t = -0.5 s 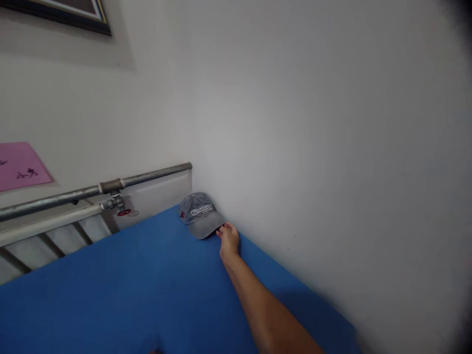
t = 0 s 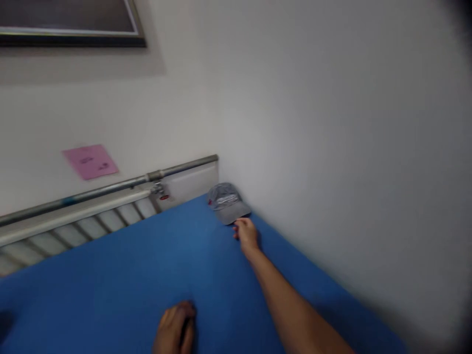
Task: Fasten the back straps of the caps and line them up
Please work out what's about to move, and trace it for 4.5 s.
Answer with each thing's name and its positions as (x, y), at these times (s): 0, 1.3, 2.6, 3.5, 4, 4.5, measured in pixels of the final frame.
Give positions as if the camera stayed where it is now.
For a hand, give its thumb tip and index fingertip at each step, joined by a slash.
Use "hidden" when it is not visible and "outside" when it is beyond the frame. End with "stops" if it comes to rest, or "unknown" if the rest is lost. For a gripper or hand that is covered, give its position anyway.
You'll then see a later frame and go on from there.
white cap with small navy logo and brass buckle: hidden (45, 291) outside outside outside outside
left hand: (194, 318)/(200, 317) (27, 345)/(19, 335) outside outside outside (91, 351)/outside
right hand: (238, 223)/(239, 220) (191, 267)/(190, 267) (163, 316)/(165, 314) outside (90, 323)/(101, 332) (104, 337)/(117, 333)

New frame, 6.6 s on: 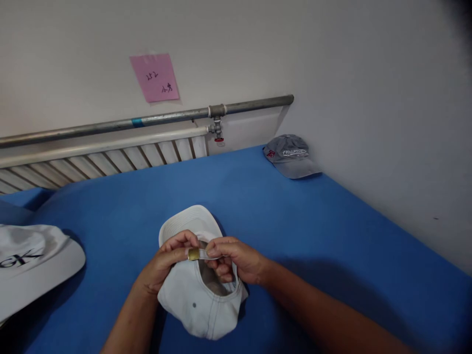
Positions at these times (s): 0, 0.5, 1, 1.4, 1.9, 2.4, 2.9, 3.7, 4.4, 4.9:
left hand: (194, 249)/(195, 247) (196, 249)/(196, 248) (198, 249)/(194, 247) (199, 251)/(197, 247) (197, 252)/(196, 243) (193, 260)/(194, 248) (195, 261)/(196, 248) (197, 258)/(199, 244) (197, 252)/(194, 248) (202, 253)/(198, 246)
right hand: (210, 256)/(214, 255) (208, 259)/(212, 258) (206, 260)/(206, 252) (200, 260)/(200, 250) (206, 252)/(206, 246) (207, 262)/(208, 253) (209, 261)/(209, 251) (207, 259)/(209, 251) (208, 253)/(210, 246) (207, 252)/(211, 248)

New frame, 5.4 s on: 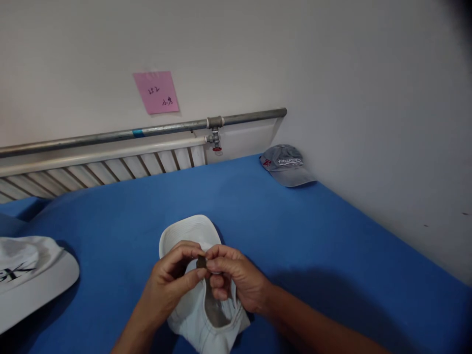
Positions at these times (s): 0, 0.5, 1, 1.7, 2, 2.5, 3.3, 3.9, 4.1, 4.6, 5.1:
white cap with small navy logo and brass buckle: (201, 285) (201, 288) (201, 290) stops
left hand: (204, 267)/(204, 257) (202, 268)/(204, 258) (202, 272)/(203, 260) (170, 252)/(185, 283) (193, 274)/(181, 292) (197, 296)/(180, 304) (190, 272)/(185, 290) (205, 300)/(202, 299) (203, 297)/(200, 295) (204, 292)/(198, 297) (203, 281)/(194, 293)
right hand: (206, 264)/(209, 258) (208, 267)/(208, 256) (213, 272)/(207, 255) (210, 288)/(207, 271) (196, 313)/(192, 285) (208, 307)/(199, 297) (212, 304)/(206, 288) (205, 294)/(212, 300) (206, 291)/(212, 297) (209, 287)/(214, 295) (203, 293)/(207, 291)

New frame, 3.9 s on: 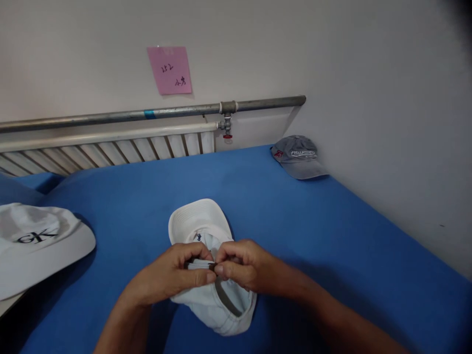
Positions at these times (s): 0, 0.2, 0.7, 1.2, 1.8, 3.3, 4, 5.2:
left hand: (218, 273)/(214, 273) (216, 270)/(211, 269) (216, 266)/(210, 271) (216, 256)/(206, 267) (199, 257)/(199, 255) (205, 247)/(205, 235) (213, 256)/(208, 235) (213, 253)/(207, 236)
right hand: (217, 269)/(223, 274) (217, 266)/(222, 272) (220, 263)/(225, 270) (215, 267)/(218, 266) (224, 243)/(230, 251) (217, 252)/(218, 254) (226, 255)/(223, 266) (221, 251)/(221, 254)

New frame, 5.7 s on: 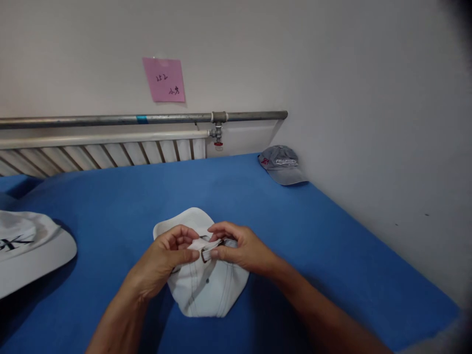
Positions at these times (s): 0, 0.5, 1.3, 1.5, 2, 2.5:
left hand: (201, 253)/(195, 238) (204, 258)/(199, 244) (210, 255)/(207, 258) (210, 257)/(211, 247) (207, 263)/(206, 267) (191, 263)/(181, 272)
right hand: (211, 255)/(206, 232) (208, 258)/(211, 255) (216, 253)/(219, 252) (213, 256)/(217, 256) (211, 261)/(215, 261) (239, 256)/(233, 242)

